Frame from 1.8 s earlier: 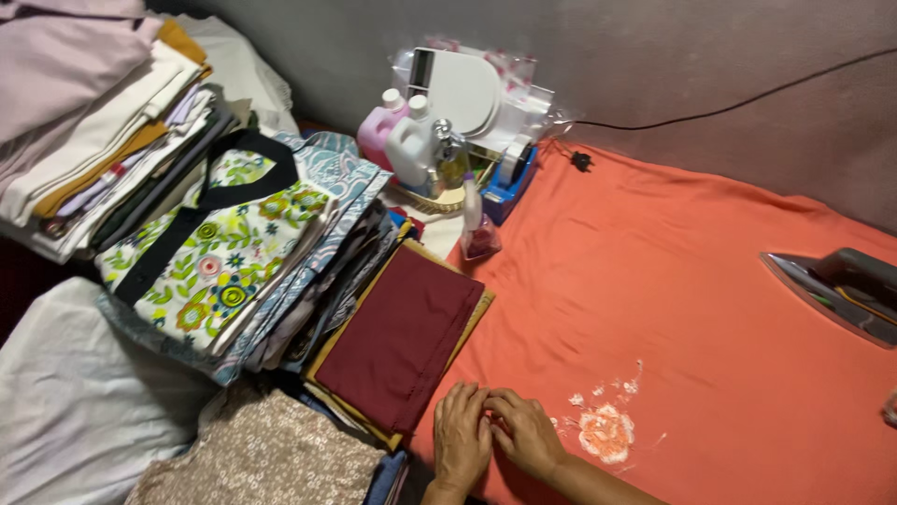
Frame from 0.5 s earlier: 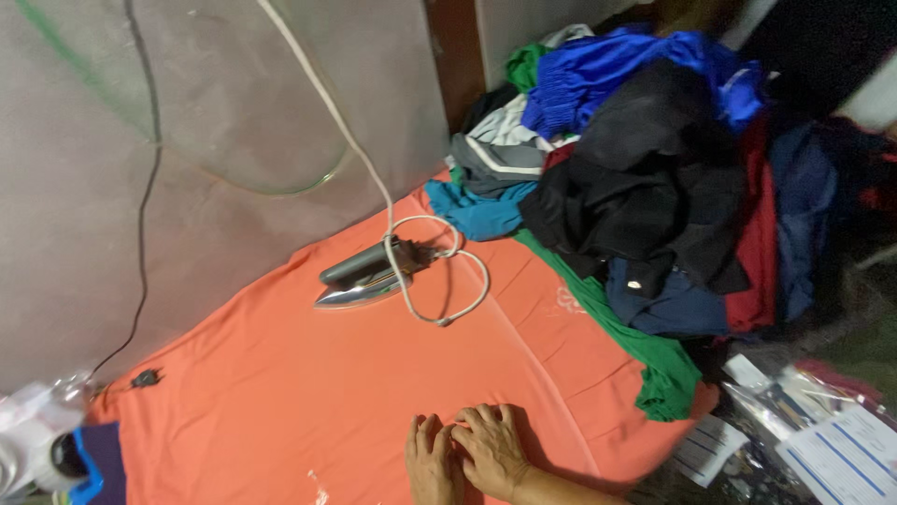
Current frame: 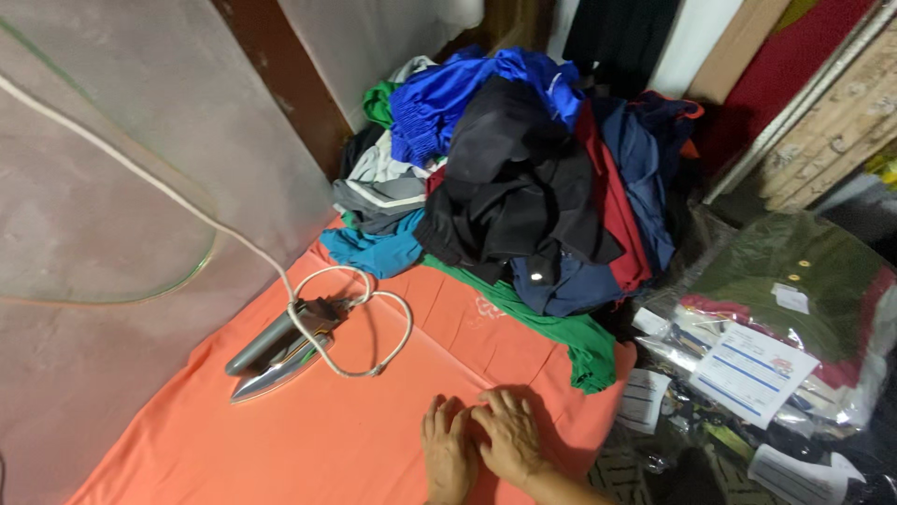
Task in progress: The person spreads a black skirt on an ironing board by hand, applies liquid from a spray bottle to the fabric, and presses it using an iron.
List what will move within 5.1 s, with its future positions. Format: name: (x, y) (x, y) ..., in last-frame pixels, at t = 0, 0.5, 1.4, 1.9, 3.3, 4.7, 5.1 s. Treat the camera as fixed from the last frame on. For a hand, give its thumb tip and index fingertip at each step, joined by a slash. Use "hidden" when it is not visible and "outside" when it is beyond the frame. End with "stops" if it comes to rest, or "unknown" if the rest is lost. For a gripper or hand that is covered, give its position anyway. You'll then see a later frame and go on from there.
black skirt: (512, 182) (512, 182) (498, 165) (493, 164) (545, 201) (407, 396) (474, 318)
navy blue garment: (635, 196) (635, 196) (611, 206) (620, 214) (626, 201) stops
dark red garment: (612, 203) (612, 203) (550, 194) (537, 207) (505, 190) stops
left hand: (465, 434)/(469, 407) (528, 353)/(528, 321) (476, 258)/(479, 250) (470, 259)/(475, 251) (575, 344)/(579, 337) (309, 455)/(307, 453) (410, 392)/(402, 386)
right hand: (483, 442)/(475, 417) (571, 320)/(596, 305) (594, 272)/(635, 264) (690, 245)/(688, 253) (604, 226)/(589, 228) (476, 404)/(453, 346) (523, 282)/(519, 266)

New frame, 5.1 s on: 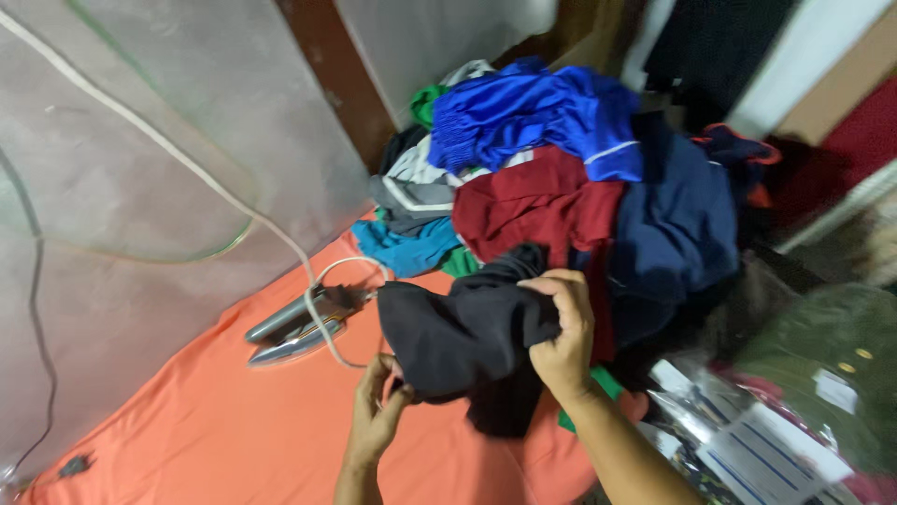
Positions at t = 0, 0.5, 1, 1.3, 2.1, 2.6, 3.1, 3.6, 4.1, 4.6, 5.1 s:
black skirt: (469, 337) (495, 354) (433, 418) (357, 479) (383, 415) (416, 416) (389, 397) (431, 369) (371, 374) (367, 397) (369, 399)
left hand: (407, 391)/(400, 384) (492, 355)/(485, 340) (386, 376)/(394, 362) (241, 467)/(246, 446) outside (321, 455)/(299, 450) outside (318, 503)/(312, 502) (260, 494)/outside (276, 480)/(230, 488) outside
right hand: (531, 305)/(529, 289) (494, 409)/(499, 376) (526, 375)/(529, 302) (482, 438)/(457, 403) (484, 444)/(444, 413) (457, 337)/(469, 313) (464, 281)/(460, 271) (370, 410)/(354, 396) (362, 451)/(360, 418) outside (430, 452)/(410, 439)

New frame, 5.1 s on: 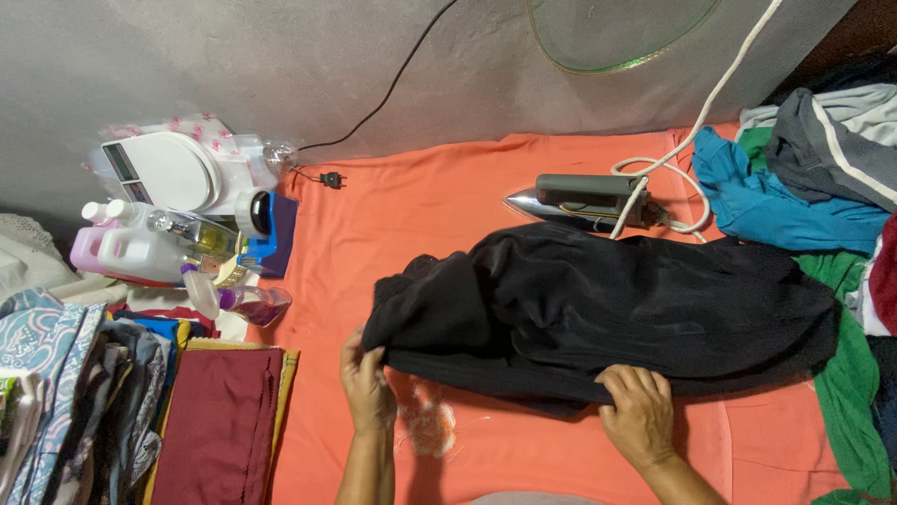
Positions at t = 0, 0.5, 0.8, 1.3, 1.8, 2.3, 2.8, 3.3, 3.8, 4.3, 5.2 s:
black skirt: (596, 316) (587, 358) (588, 355) (575, 346) (528, 273) (535, 278) (536, 275) (528, 272) (535, 283) (540, 276) (553, 305)
gray clothes iron: (586, 202) (586, 202) (573, 205) (626, 185) (632, 172) stops
left hand: (377, 348)/(371, 337) (372, 357)/(359, 342) (395, 280)/(389, 292) (432, 323)/(432, 302) (343, 240)/(294, 216) (374, 364)/(379, 347) (364, 396)/(368, 374) (410, 416)/(407, 381) (421, 361)/(420, 360) (383, 361)/(386, 362) (339, 374)/(330, 373)
right hand: (607, 403)/(597, 377) (579, 351)/(572, 323) (563, 201)/(564, 154) (564, 199)/(563, 170) (486, 178)/(475, 145) (564, 390)/(551, 343) (568, 373)/(571, 351) (600, 294)/(588, 286) (612, 358)/(597, 325) (771, 293)/(761, 278) (544, 451)/(535, 376)

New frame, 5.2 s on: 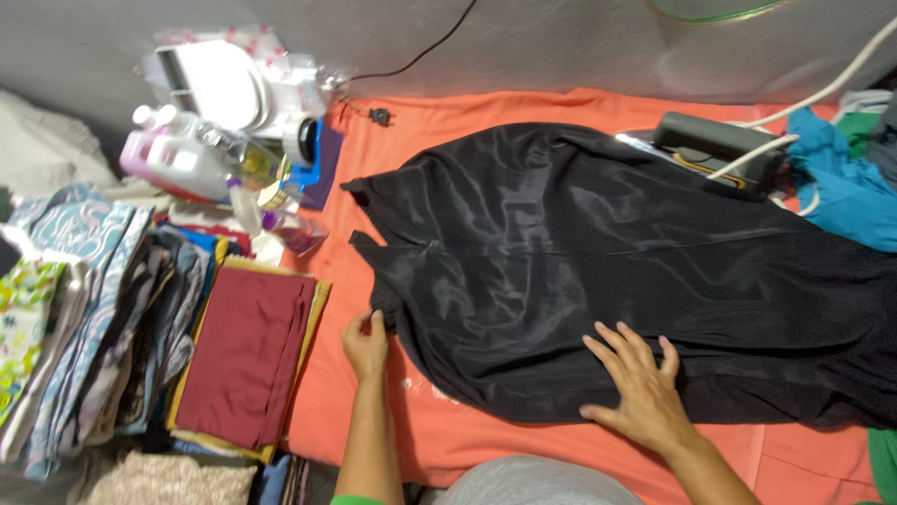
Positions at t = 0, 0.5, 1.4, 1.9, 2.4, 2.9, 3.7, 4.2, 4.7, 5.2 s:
black skirt: (610, 274) (588, 267) (571, 256) (561, 248) (564, 245) (557, 242) (555, 240) (549, 236) stops
left hand: (372, 312)/(363, 310) (315, 317)/(325, 329) (466, 253)/(454, 250) (404, 248)/(403, 241) (393, 248)/(395, 242) (423, 246)/(422, 215) (426, 242)/(420, 230) (421, 240)/(406, 231) (415, 232)/(404, 231) (415, 230)/(404, 232)
right hand: (578, 417)/(581, 343) (622, 388)/(614, 391) (482, 246)/(481, 239) (486, 229)/(495, 232) (501, 224)/(490, 221) (443, 236)/(443, 232) (446, 230)/(437, 223) (419, 229)/(419, 225) stops

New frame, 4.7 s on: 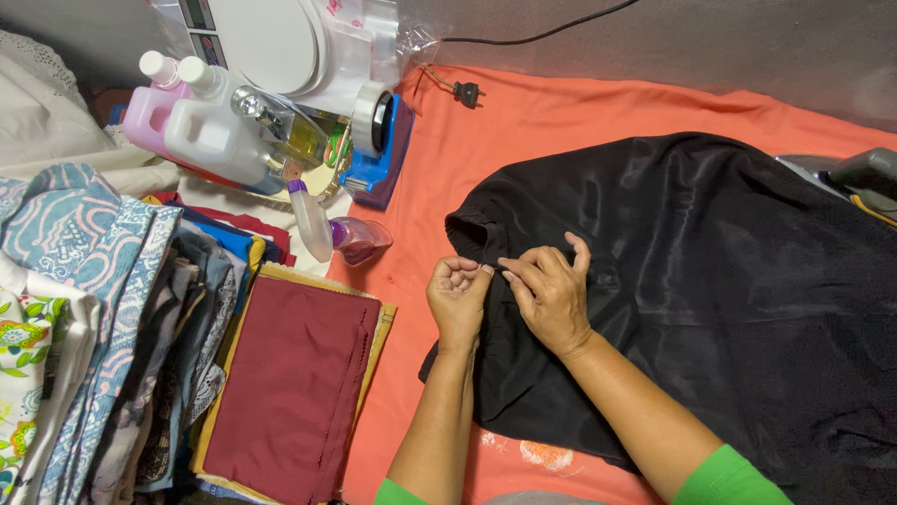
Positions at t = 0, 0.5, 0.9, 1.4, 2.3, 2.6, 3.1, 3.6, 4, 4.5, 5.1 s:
black skirt: (683, 309) (684, 309) (685, 308) (674, 301) (631, 265) (649, 285) (691, 312) (721, 343) (742, 356) (730, 325) (710, 326)
left hand: (488, 265)/(473, 263) (489, 265)/(476, 266) (499, 272)/(481, 265) (469, 283)/(463, 279) (464, 356)/(439, 313) (421, 360)/(393, 298) (535, 427)/(546, 416) (531, 439)/(534, 409) (518, 433)/(522, 423) (514, 433)/(524, 415) (491, 406)/(497, 401)
right hand: (506, 272)/(503, 262) (504, 275)/(504, 264) (502, 285)/(500, 267) (517, 227)/(519, 209) (520, 143)/(516, 95) (552, 319)/(553, 294) (670, 459)/(675, 429) outside/(741, 480) outside/(813, 500) outside outside

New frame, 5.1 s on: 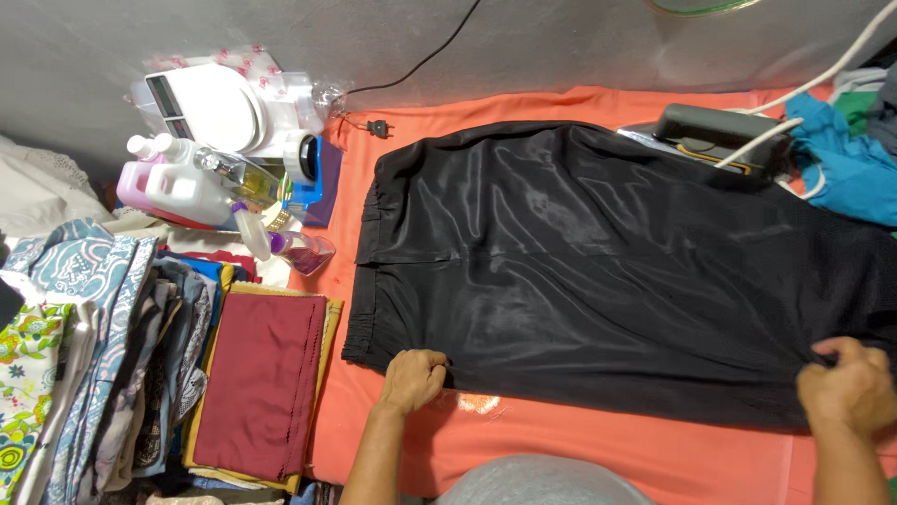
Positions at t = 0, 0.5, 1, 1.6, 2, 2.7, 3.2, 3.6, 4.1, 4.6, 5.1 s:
black skirt: (617, 274) (607, 266) (624, 256) (635, 274) (626, 266) (600, 224) (580, 223) (600, 234) (600, 259) (585, 296) (587, 296)
left hand: (436, 365)/(445, 364) (496, 327)/(498, 306) (431, 267)/(401, 226) (429, 276)/(431, 273) (401, 266)/(412, 264) (479, 274)/(480, 269) (386, 233)/(402, 217) (453, 272)/(464, 263) (419, 280)/(426, 276) (400, 295)/(406, 291) (385, 264)/(389, 274)
right hand: (822, 367)/(830, 357) (522, 359)/(529, 287) (588, 278)/(589, 222) (602, 322)/(589, 311) (616, 173)/(605, 175) (592, 286)/(627, 233) (678, 250)/(689, 199) (554, 306)/(563, 272) (649, 320)/(651, 305) (684, 301)/(695, 264) (604, 222)/(596, 190)

